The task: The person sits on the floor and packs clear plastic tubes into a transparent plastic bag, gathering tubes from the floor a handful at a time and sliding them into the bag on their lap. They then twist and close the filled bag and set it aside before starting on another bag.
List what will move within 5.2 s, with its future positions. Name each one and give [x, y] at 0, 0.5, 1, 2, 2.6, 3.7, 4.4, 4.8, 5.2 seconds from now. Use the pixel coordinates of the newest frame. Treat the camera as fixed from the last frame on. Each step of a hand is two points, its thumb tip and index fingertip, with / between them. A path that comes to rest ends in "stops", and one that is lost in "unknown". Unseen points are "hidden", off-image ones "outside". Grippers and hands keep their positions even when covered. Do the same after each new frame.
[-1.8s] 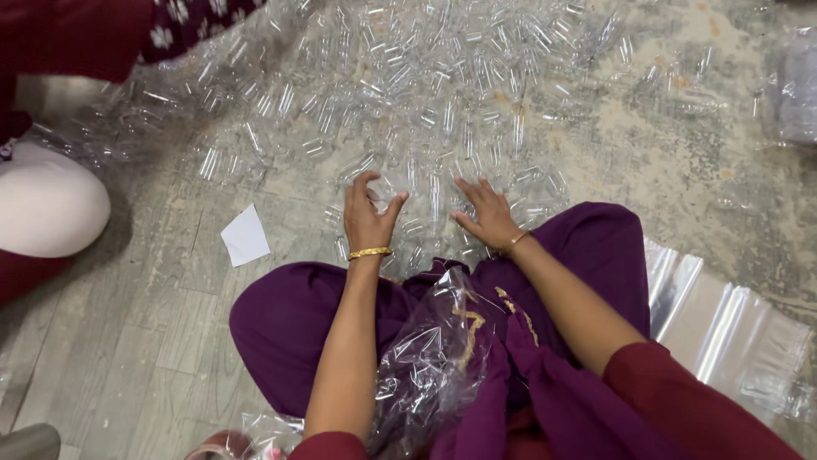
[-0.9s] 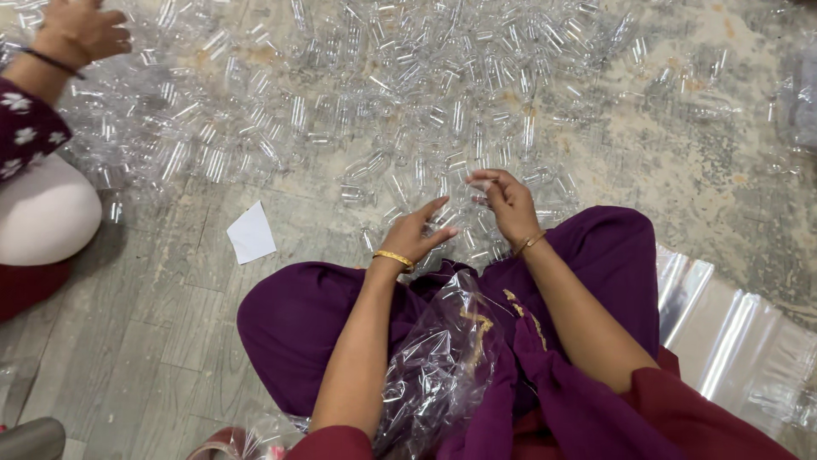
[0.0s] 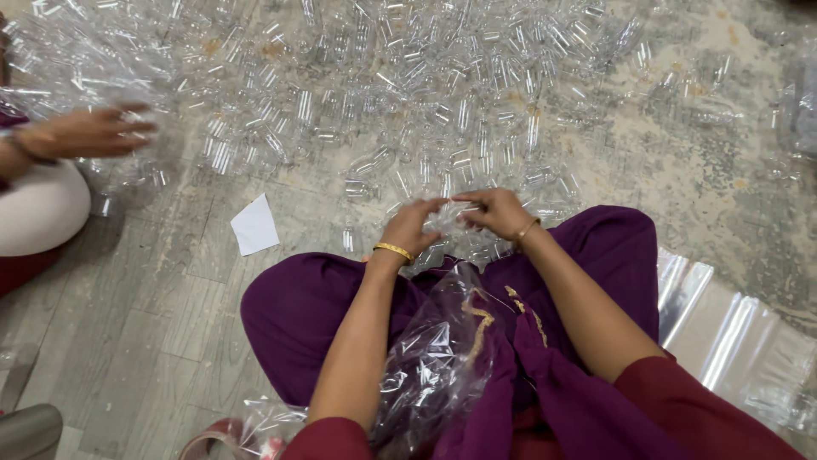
long stack of clear plastic tubes: [446, 217] [422, 196] [445, 203] [419, 203] [444, 208] [438, 197] [436, 201] [436, 191] [443, 206]
left hand: [444, 239]/[448, 200] [429, 205]/[412, 164] [445, 244]/[441, 203] [425, 216]/[406, 186] [440, 238]/[434, 203] [416, 227]/[420, 194] [428, 223]/[424, 189] [411, 224]/[412, 191] [431, 236]/[427, 199]
right hand: [461, 218]/[454, 199] [465, 226]/[459, 183] [465, 190]/[467, 165] [479, 210]/[487, 177] [484, 174]/[487, 174] [469, 196]/[463, 177] [503, 208]/[500, 184] [496, 198]/[510, 177] [480, 173]/[488, 161]

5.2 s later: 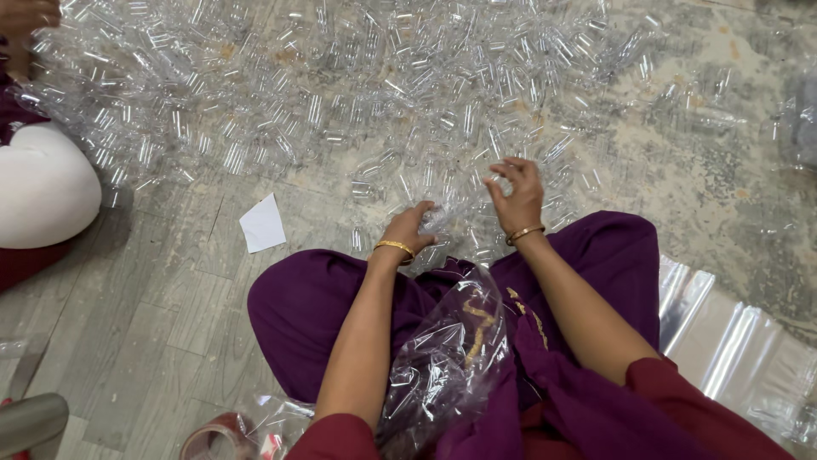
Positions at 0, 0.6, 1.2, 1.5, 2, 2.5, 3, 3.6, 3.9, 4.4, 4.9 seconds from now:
long stack of clear plastic tubes: [447, 211] [454, 200] [437, 197] [448, 209] [430, 191] [443, 184] [439, 188] [452, 182] [461, 174] [451, 173] [421, 152]
left hand: [435, 241]/[432, 204] [431, 238]/[426, 204] [410, 233]/[411, 202] [416, 244]/[419, 210] [422, 225]/[411, 194] [405, 225]/[406, 194] [416, 228]/[415, 196] [406, 228]/[410, 199] [415, 227]/[417, 195] [426, 224]/[418, 191] [430, 199]/[405, 169]
right hand: [484, 180]/[492, 168] [493, 175]/[488, 155] [500, 182]/[509, 171] [498, 163]/[506, 152] [469, 212]/[482, 178] [506, 178]/[515, 161] [476, 221]/[475, 192] [528, 158]/[535, 140] [517, 144]/[524, 125] [507, 153]/[509, 120] [470, 205]/[476, 186]

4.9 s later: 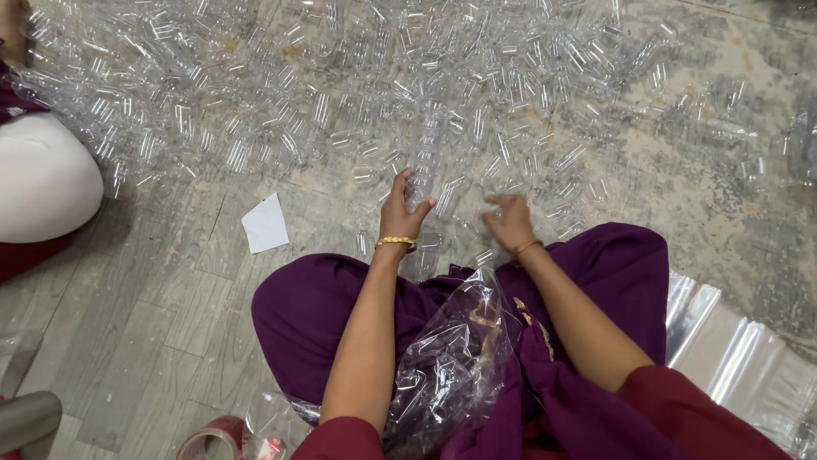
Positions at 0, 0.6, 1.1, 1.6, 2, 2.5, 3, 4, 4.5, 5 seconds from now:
long stack of clear plastic tubes: [426, 153] [434, 151] [451, 131] [476, 154] [470, 154] [474, 156] [476, 153] [470, 123] [434, 144] [444, 140]
left hand: [434, 202]/[410, 170] [452, 206]/[439, 177] [457, 211]/[435, 158] [459, 224]/[445, 170] [456, 225]/[437, 170] [461, 224]/[449, 176] [465, 229]/[443, 198] [446, 225]/[432, 176] [435, 215]/[412, 177] [435, 217]/[416, 180]
right hand: [474, 208]/[480, 190] [443, 233]/[458, 183] [459, 212]/[459, 183] [462, 184]/[473, 167] [444, 187]/[473, 174] [458, 192]/[479, 156] [457, 206]/[483, 163] [457, 212]/[449, 186] [452, 216]/[448, 189] [445, 226]/[436, 193]

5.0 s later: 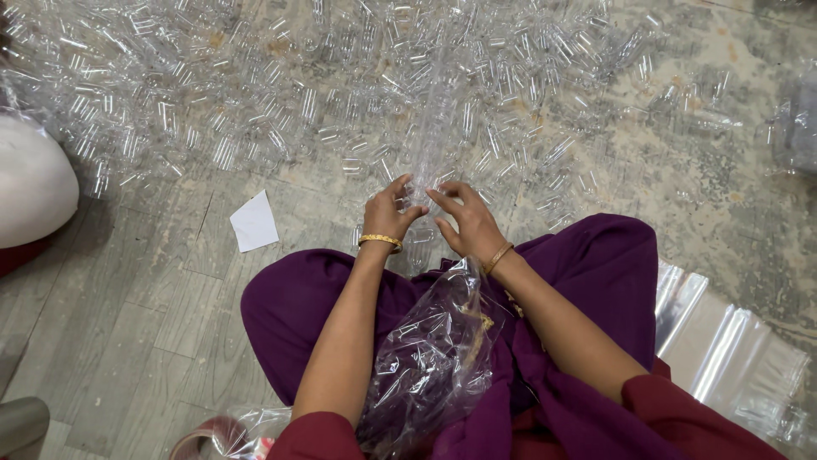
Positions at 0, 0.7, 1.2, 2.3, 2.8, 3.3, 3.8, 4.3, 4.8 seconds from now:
transparent plastic bag: [430, 358] [430, 358] [430, 358] [439, 231] [458, 294] [528, 342] [461, 282] [437, 290] [432, 254]
long stack of clear plastic tubes: [434, 134] [447, 144] [457, 140] [634, 93] [586, 144] [548, 145] [550, 139] [591, 130] [634, 204]
left hand: [427, 212]/[407, 175] [426, 216]/[413, 175] [426, 213]/[415, 171] [461, 48]/[478, 20] [466, 150]/[473, 141] [469, 388]/[510, 337] [489, 218]/[491, 181] [586, 327]/[596, 299] [520, 186]/[529, 174]
right hand: [437, 221]/[427, 187] [463, 185]/[461, 138] [509, 138]/[562, 78] [567, 193]/[590, 161] [609, 201]/[628, 160] [568, 234]/[553, 195] [539, 229]/[544, 192] [578, 212]/[603, 173] [650, 274]/[673, 231]

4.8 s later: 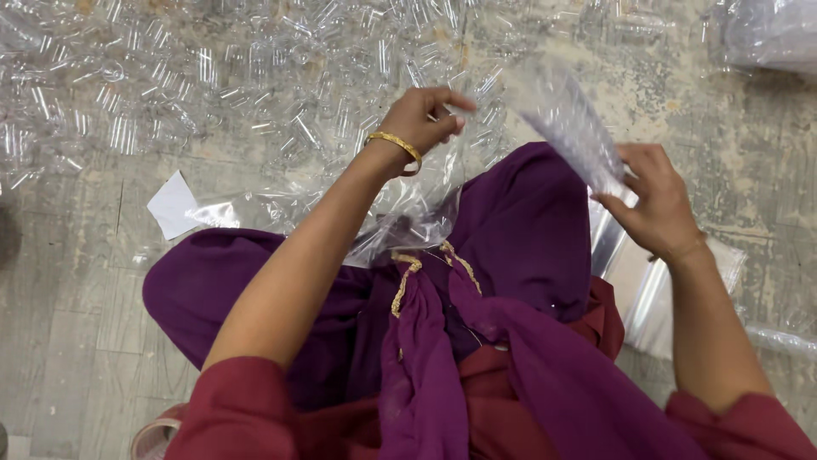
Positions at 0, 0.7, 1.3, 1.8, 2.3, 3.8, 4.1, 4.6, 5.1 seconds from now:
transparent plastic bag: [377, 211] [441, 205] [509, 217] [504, 246] [470, 238] [486, 305] [486, 304] [460, 253] [460, 253]
long stack of clear plastic tubes: [574, 128] [582, 189] [419, 232] [426, 235] [426, 235] [432, 297] [434, 298] [422, 245] [422, 245]
short stack of clear plastic tubes: hidden hidden hidden hidden hidden hidden [392, 167] [347, 146] [340, 159]
left hand: [457, 126]/[465, 112] [458, 148]/[489, 100] [693, 306]/[738, 271] [299, 166]/[283, 122] [328, 190]/[288, 136] [377, 174]/[377, 143] [406, 204]/[424, 184] [359, 157]/[350, 126] [357, 153]/[342, 139]
right hand: [594, 198]/[611, 150] [622, 243]/[625, 196] [516, 263]/[511, 248] [605, 292]/[585, 287] [414, 174]/[410, 128] [427, 258]/[404, 235] [429, 260]/[414, 239] [597, 129]/[637, 109] [429, 132]/[426, 125]

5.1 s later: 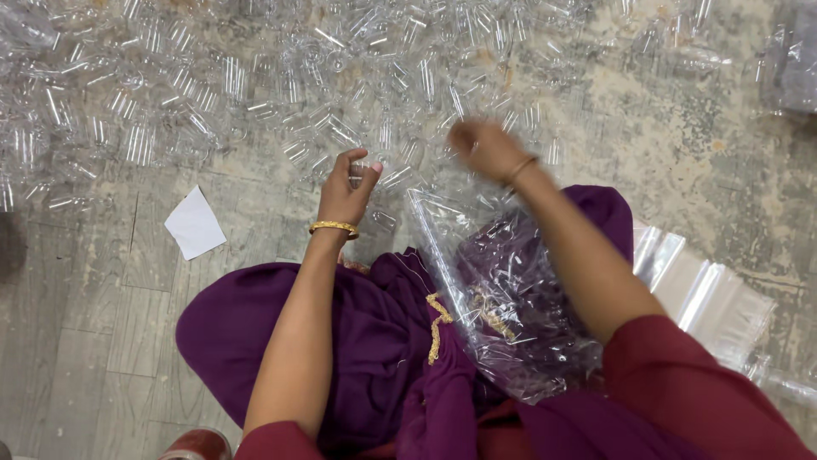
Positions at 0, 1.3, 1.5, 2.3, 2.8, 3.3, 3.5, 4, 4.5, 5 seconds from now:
short stack of clear plastic tubes: [361, 171] [365, 172] [390, 175] [280, 153] [400, 184] [395, 166] [398, 166] [410, 167] [421, 167] [411, 169]
left hand: [381, 167]/[364, 150] [387, 182]/[366, 159] [402, 190]/[369, 150] [302, 146]/[243, 122] [413, 204]/[401, 147] [401, 190]/[384, 148] [402, 195]/[388, 155] [395, 198]/[388, 158] [400, 207]/[395, 167] [385, 204]/[386, 167]
right hand: [455, 148]/[451, 139] [404, 173]/[400, 162] [417, 149]/[415, 156] [447, 149]/[445, 138] [443, 137]/[440, 130] [488, 146]/[492, 131] [479, 155]/[480, 141] [459, 149]/[455, 130] [456, 135]/[449, 118] [473, 123]/[490, 112]

